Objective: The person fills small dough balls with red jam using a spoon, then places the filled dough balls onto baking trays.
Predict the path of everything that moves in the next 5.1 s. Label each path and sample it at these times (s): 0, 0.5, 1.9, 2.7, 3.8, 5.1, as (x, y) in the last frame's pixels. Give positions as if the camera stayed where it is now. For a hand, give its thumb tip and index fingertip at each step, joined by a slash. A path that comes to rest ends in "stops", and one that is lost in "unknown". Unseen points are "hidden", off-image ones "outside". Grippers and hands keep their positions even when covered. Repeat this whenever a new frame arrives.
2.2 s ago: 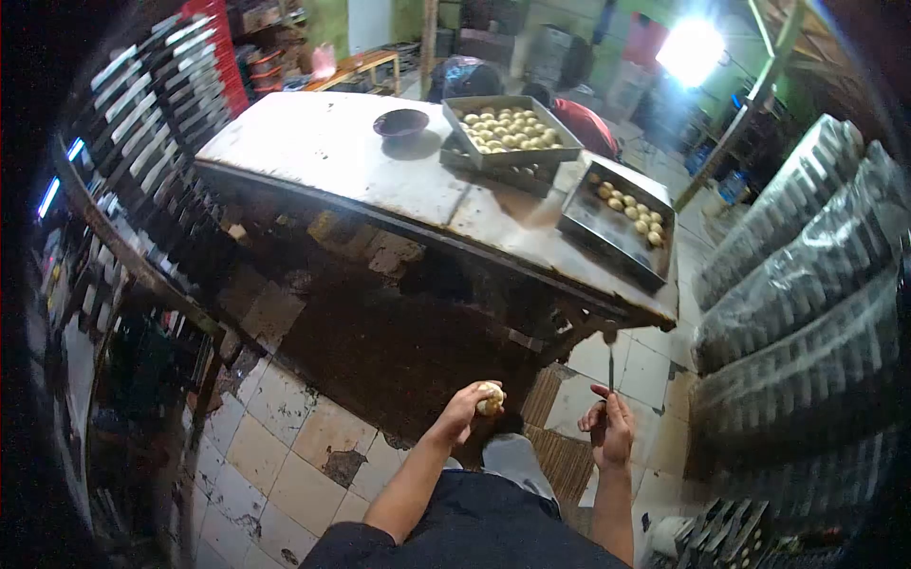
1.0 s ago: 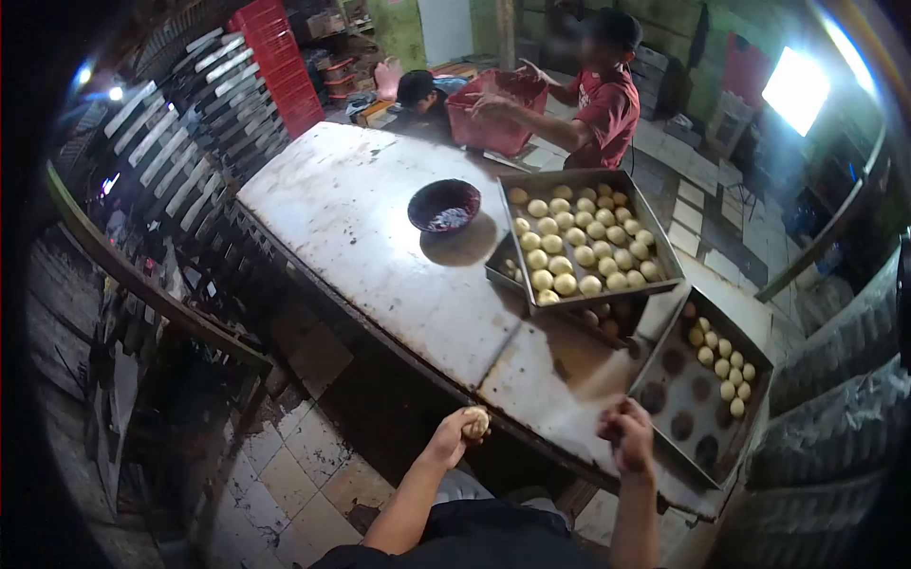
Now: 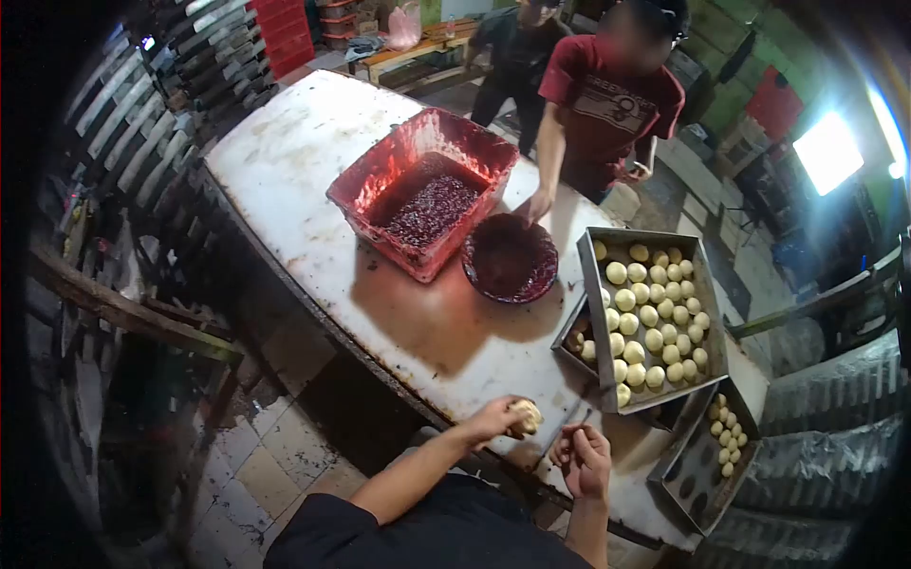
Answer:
metal spoon: (575, 431) (438, 315) (462, 321) (510, 376) stops
dough ball: (524, 417) (381, 323) (445, 311) (345, 481) outside (566, 508)
left hand: (530, 410)/(533, 408) (372, 312)/(388, 314) (425, 297)/(447, 302) (324, 479)/(346, 468) outside (568, 503)/(588, 500)
right hand: (580, 431)/(568, 429) (447, 314)/(446, 307) (458, 315)/(462, 313) (360, 504)/(351, 483) outside (580, 507)/(574, 492)

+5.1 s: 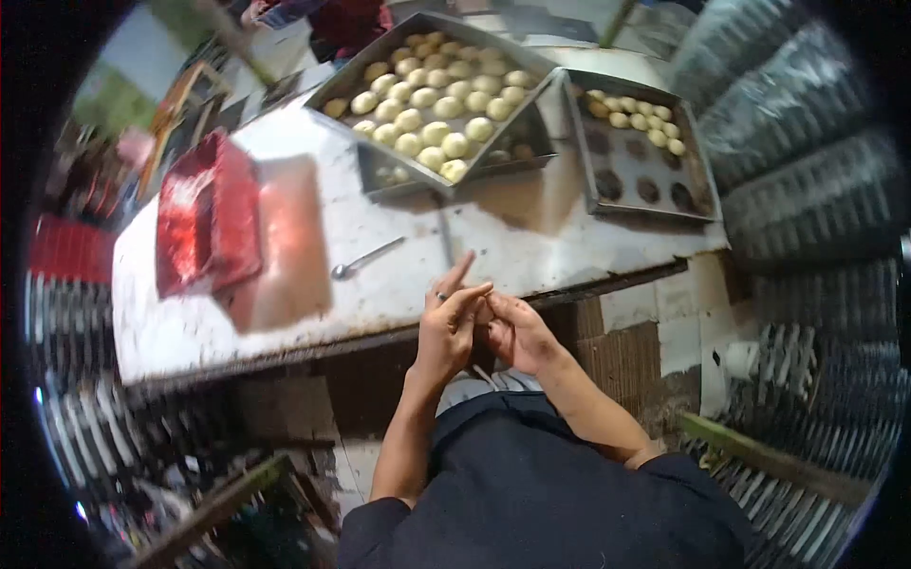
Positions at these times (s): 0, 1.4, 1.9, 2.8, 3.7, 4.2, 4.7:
metal spoon: (367, 257) (367, 257) (349, 258) (215, 271) (245, 312) (348, 281) (348, 281)
dough ball: (483, 313) (599, 140) stops
dough ball: (619, 119) (437, 302) (271, 393) (209, 305) (204, 314) (239, 371) (306, 520)
left hand: (474, 307)/(487, 286) (434, 314)/(445, 310) (286, 383)/(294, 370) (216, 310)/(230, 308) (202, 321)/(218, 308) (253, 379)/(249, 356) (303, 515)/(301, 506)
right hand: (497, 300)/(475, 292) (446, 310)/(445, 304) (352, 261)/(352, 255) (209, 264)/(204, 258) (226, 310)/(225, 306) (283, 349)/(270, 333) (312, 527)/(305, 515)

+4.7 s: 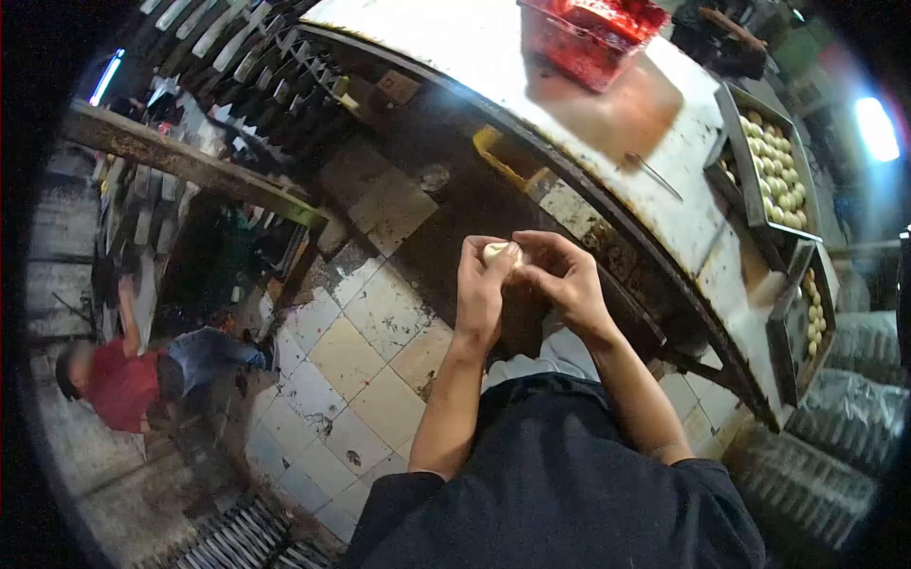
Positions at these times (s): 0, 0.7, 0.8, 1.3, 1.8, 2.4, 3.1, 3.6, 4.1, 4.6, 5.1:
metal spoon: (653, 175) (653, 175) (653, 175) (653, 175) (653, 175) (653, 175) (647, 167) (628, 131) (574, 43) (576, 59) (593, 58)
dough ball: (501, 256) (714, 264) (719, 266) (749, 268) (782, 300) (804, 325) stops
dough ball: (808, 281) (808, 281) (808, 281) (808, 281) (808, 281) (827, 297) (634, 204) (615, 127) (559, 84) (527, 64) (586, 62)
left hand: (505, 249)/(502, 241) (744, 254)/(740, 263) (749, 250)/(739, 267) (783, 255)/(778, 254) (818, 312)/(816, 299) (828, 306)/(828, 303) (639, 196)/(637, 190) (612, 118)/(617, 128) (562, 76)/(558, 92) (532, 57)/(531, 70) (593, 64)/(597, 68)
right hand: (520, 267)/(520, 251) (749, 273)/(749, 267) (753, 267)/(754, 258) (786, 258)/(775, 247) (811, 316)/(820, 314) (819, 335)/(820, 330) (666, 173)/(667, 171) (646, 127)/(641, 126) (591, 32)/(587, 31) (589, 43)/(585, 46) (606, 51)/(603, 50)

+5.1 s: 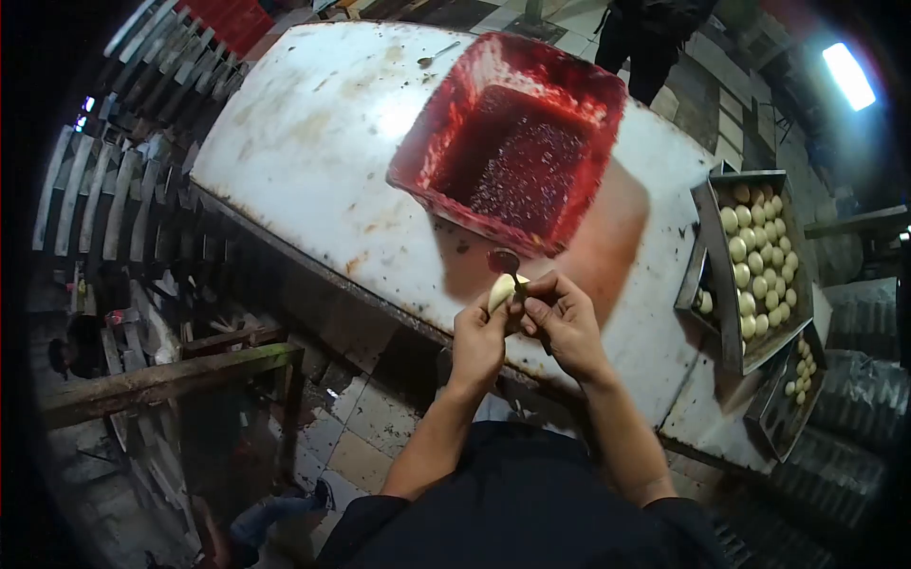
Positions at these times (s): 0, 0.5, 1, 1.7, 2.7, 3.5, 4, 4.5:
metal spoon: (514, 277) (605, 345) (617, 357) stops
dough ball: (504, 293) (554, 359) (482, 566) (690, 539) (754, 438) (778, 417) stops
dough ball: (801, 346) (801, 346) (801, 346) (801, 346) (801, 346) (807, 342) (675, 454) (654, 435)
left hand: (513, 301)/(522, 294) (556, 368)/(562, 348) outside/(478, 542) (692, 535)/(695, 527) (763, 433)/(755, 431) (809, 355)/(808, 349) (686, 441)/(685, 443) (664, 431)/(663, 421)
right hand: (529, 299)/(525, 293) (619, 359)/(623, 350) outside/(489, 566) (685, 555)/(694, 550) (766, 426)/(761, 414) (778, 421)/(783, 413) stops

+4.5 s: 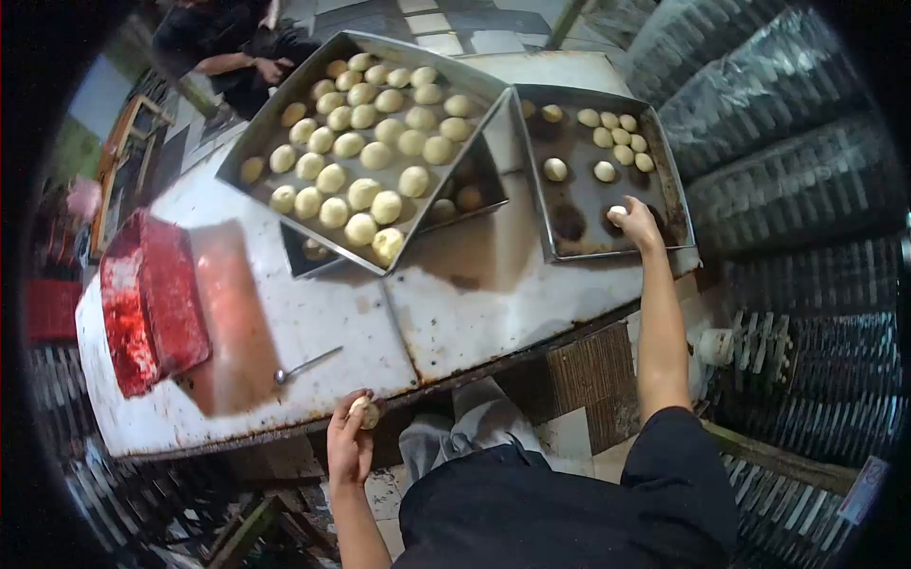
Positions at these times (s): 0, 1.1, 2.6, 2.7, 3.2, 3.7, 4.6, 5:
metal spoon: (307, 366) (244, 355) (170, 399) (200, 398) (305, 358) (318, 352) stops
dough ball: (364, 413) (202, 412) (168, 408) (186, 413) (233, 425) outside (484, 481) (386, 457)
left hand: (357, 407)/(361, 393) (190, 410)/(199, 402) (167, 411)/(174, 405) (177, 414)/(185, 403) (229, 432)/(231, 411) outside (474, 482)/(472, 457) (363, 449)/(386, 439)
right hand: (618, 214)/(624, 202) (231, 361)/(231, 359) (158, 417)/(155, 412) (188, 413)/(186, 411) (296, 369)/(288, 359) outside (497, 481)/(489, 469) (383, 446)/(374, 443)

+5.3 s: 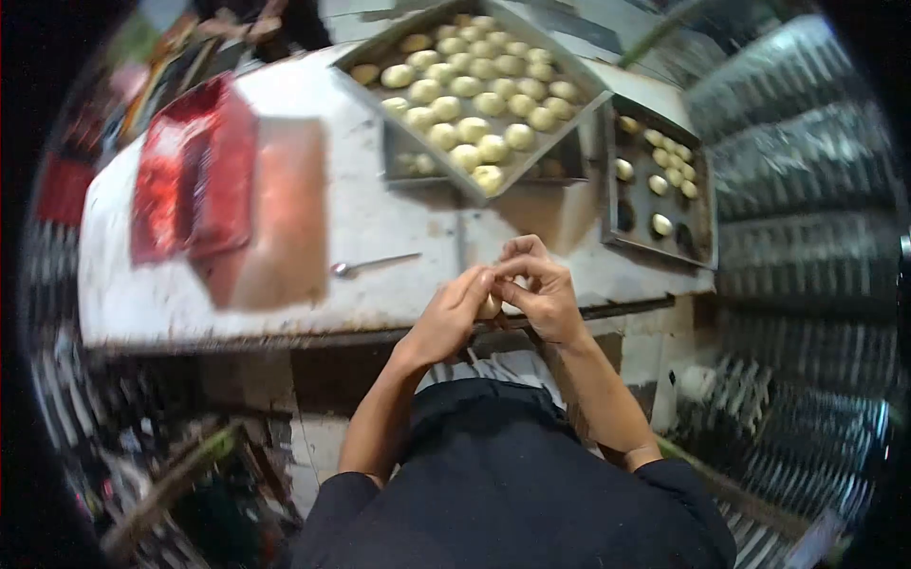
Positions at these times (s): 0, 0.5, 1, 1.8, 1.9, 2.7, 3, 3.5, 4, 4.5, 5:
metal spoon: (374, 263) (374, 263) (374, 263) (374, 263) (374, 263) (246, 294) (171, 200) (187, 235) (153, 242) (281, 297) (252, 420)
dough ball: (488, 303) (697, 249) (698, 235) (687, 238) stops
dough ball: (673, 176) (673, 176) (678, 178) (411, 373) (392, 359) (269, 293) (199, 296) (180, 300) (177, 295) (248, 308) (242, 455)
left hand: (489, 276)/(500, 291) (699, 233)/(683, 205) (680, 183)/(684, 164) (415, 376)/(408, 356) (392, 364)/(397, 354) (258, 302)/(266, 295) (182, 283)/(195, 286) (169, 288)/(180, 293) (164, 297)/(172, 286) (223, 319)/(233, 299) (239, 486)/(225, 457)
right hand: (494, 286)/(492, 267) (701, 255)/(702, 240) (697, 236)/(706, 233) (520, 309)/(513, 289) (387, 364)/(375, 341) (240, 296)/(239, 294) (164, 199)/(160, 196) (182, 230)/(183, 227) (145, 240)/(147, 241) (285, 298)/(286, 296) (248, 467)/(231, 448)

